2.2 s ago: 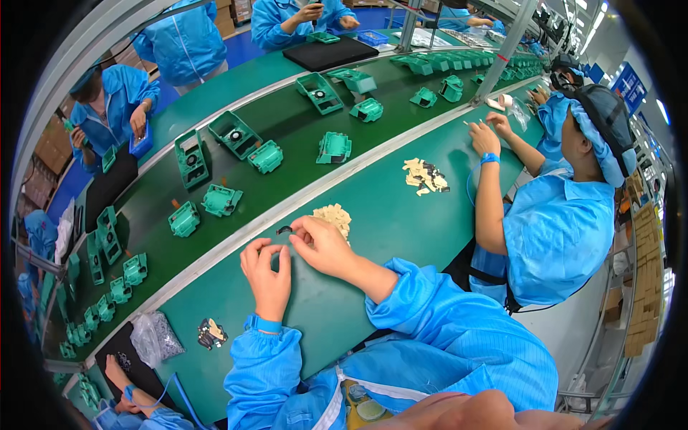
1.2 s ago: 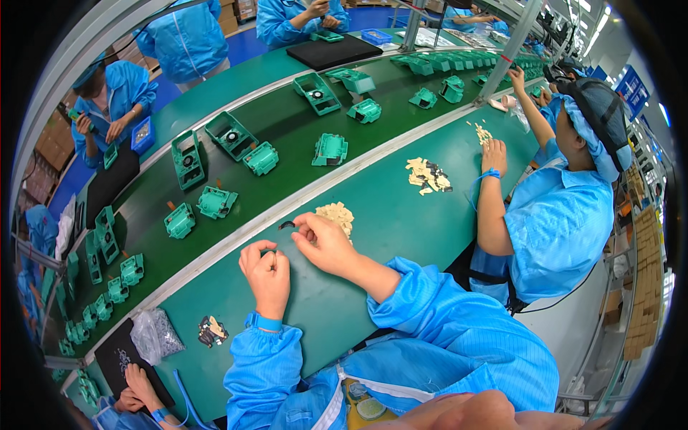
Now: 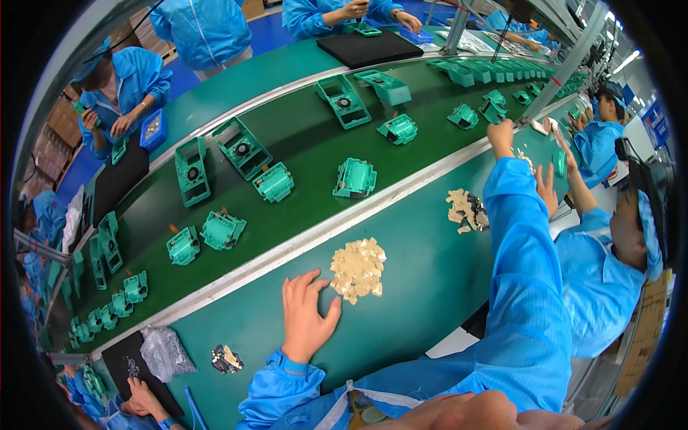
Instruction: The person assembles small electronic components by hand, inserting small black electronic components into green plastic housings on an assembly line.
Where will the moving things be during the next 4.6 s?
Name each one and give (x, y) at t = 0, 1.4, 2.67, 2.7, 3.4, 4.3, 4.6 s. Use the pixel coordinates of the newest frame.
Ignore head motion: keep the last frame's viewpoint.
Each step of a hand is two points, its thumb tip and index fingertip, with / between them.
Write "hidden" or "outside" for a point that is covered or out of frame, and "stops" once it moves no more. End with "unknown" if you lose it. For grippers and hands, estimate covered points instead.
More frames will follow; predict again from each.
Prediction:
green plastic housing: (492, 112) (309, 310) (327, 373) (326, 372) (327, 359) stops
small black flexible strip: hidden (317, 287) (350, 332) (354, 335) (357, 350) stops
left hand: (336, 301)/(326, 284) (264, 298)/(250, 289) (338, 382)/(307, 337) (338, 380)/(308, 336) (333, 361)/(318, 334) (339, 366)/(311, 335) (341, 365)/(314, 336)
right hand: (493, 123)/(502, 119) (344, 299)/(313, 283) (356, 340)/(354, 329) (357, 340)/(355, 332) (354, 353)/(363, 351) stops

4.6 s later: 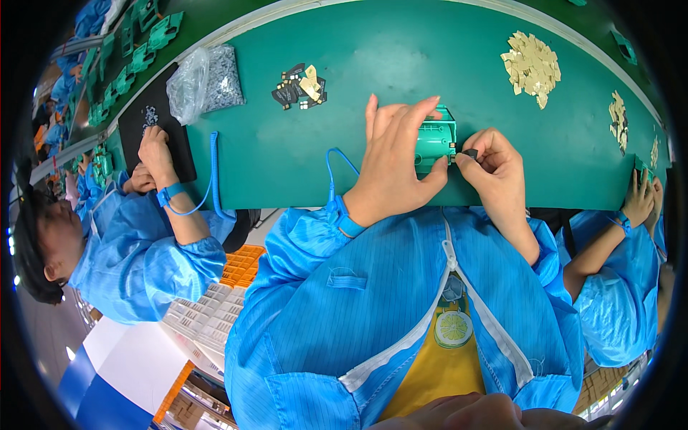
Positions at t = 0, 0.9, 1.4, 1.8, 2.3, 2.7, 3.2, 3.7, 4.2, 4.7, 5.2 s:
green plastic housing: (433, 140) (441, 139) (447, 138) (451, 138) (458, 136) (456, 131) (460, 137) (464, 144) (492, 151) (495, 161) (498, 163)
small black flexible strip: (468, 154) (467, 153) (467, 154) (466, 154) (462, 153) (453, 150) (454, 152) (454, 150) (461, 160) (456, 167) (456, 169)
left hand: (437, 162)/(438, 100) (439, 158)/(436, 102) (438, 159)/(435, 104) (437, 158)/(436, 105) (431, 159)/(429, 104) (425, 155)/(420, 102) (428, 155)/(422, 106) (432, 165)/(429, 103) (434, 174)/(443, 115) (431, 178)/(438, 125) (434, 182)/(435, 125)
right hand: (457, 159)/(472, 159) (458, 158)/(473, 160) (457, 160)/(473, 162) (457, 159)/(472, 161) (454, 158)/(466, 157) (446, 156)/(460, 154) (461, 150)/(471, 152) (457, 153)/(465, 153) (466, 161)/(465, 164) (459, 175)/(465, 177) (459, 175)/(465, 177)

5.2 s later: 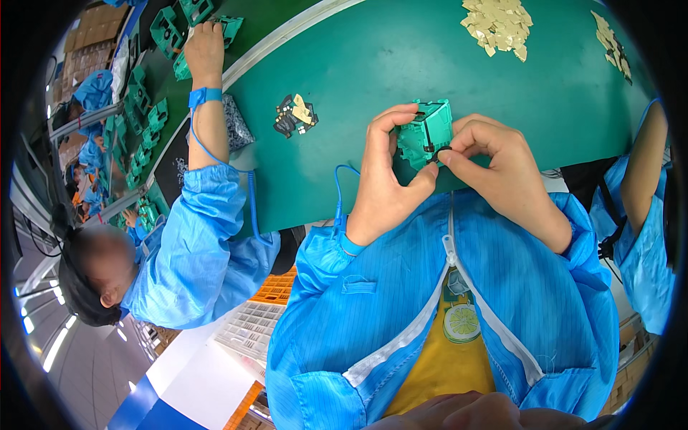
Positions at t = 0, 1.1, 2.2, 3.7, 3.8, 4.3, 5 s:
green plastic housing: (426, 133) (424, 135) (401, 105) outside stops
left hand: (430, 168)/(410, 115) (426, 166)/(411, 117) (438, 145)/(389, 83) (418, 115)/(395, 87) (413, 115)/(390, 88) (338, 126)/(326, 119) (312, 118)/(301, 114)
right hand: (446, 156)/(454, 156) (447, 151)/(462, 136) (445, 124)/(446, 80) (309, 27)/(294, 13) (333, 45)/(321, 31) (386, 49)/(383, 46) (402, 65)/(397, 59)

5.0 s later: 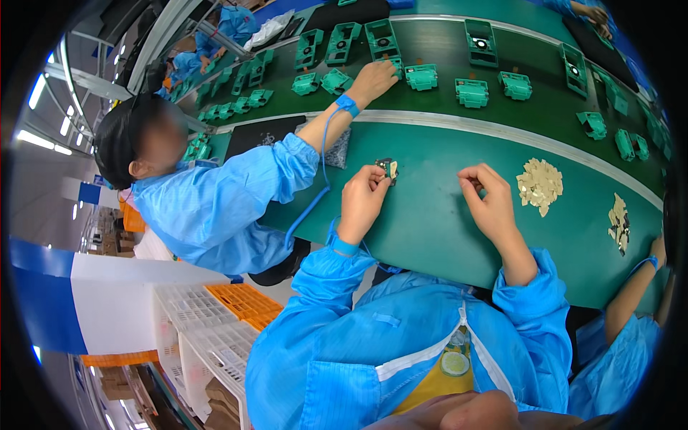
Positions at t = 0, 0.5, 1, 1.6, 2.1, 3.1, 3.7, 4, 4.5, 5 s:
small black flexible strip with tan backing: (385, 172) (526, 178) (522, 184) (527, 184) (532, 184) (535, 192) (544, 193) (544, 193) (550, 188) (552, 186)
left hand: (387, 182)/(382, 176) (525, 197)/(526, 178) (516, 184)/(514, 172) (523, 184)/(522, 186) (527, 189)/(529, 182) (527, 195)/(527, 191) (537, 194)/(536, 189) (534, 195)/(534, 191) (533, 188)/(534, 185) (544, 190)/(547, 183)
right hand: (464, 181)/(463, 176) (529, 179)/(528, 179) (528, 191)/(524, 185) (532, 192)/(531, 188) (533, 190)/(533, 187) (540, 199)/(539, 196) (551, 199)/(549, 195) (550, 199)/(548, 196) (560, 192)/(556, 189) (556, 196)/(555, 187)

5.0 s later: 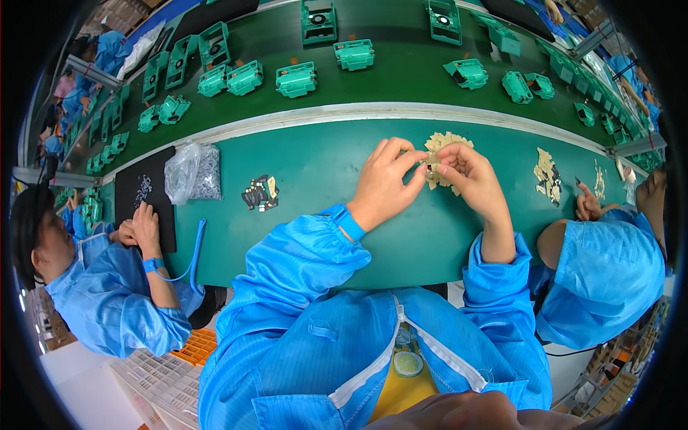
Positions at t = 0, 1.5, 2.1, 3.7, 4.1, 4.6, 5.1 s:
small black flexible strip with tan backing: (432, 159) (436, 165) (473, 159) (475, 144) (478, 139) (482, 121) (483, 120)
left hand: (421, 167)/(423, 157) (431, 172)/(431, 168) (432, 166)/(435, 162) (445, 166)/(450, 159) (449, 166)/(453, 159) (459, 172)/(458, 163) (457, 159)/(454, 156)
right hand: (440, 168)/(438, 157) (444, 170)/(445, 167) (464, 154)/(466, 155) (477, 147)/(477, 149) (485, 145)/(482, 145) (479, 157)/(486, 127) (462, 171)/(485, 122)

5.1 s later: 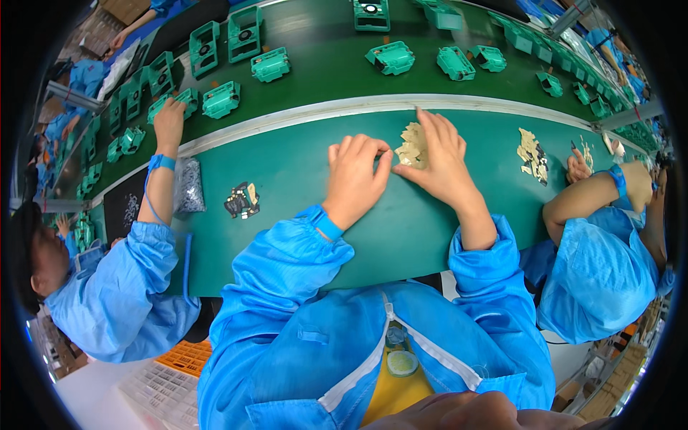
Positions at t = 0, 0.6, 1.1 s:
small black flexible strip with tan backing: (417, 107) (427, 110) (435, 104)
right hand: (401, 168)/(420, 110) (401, 166)/(428, 110) (415, 155)/(440, 106)

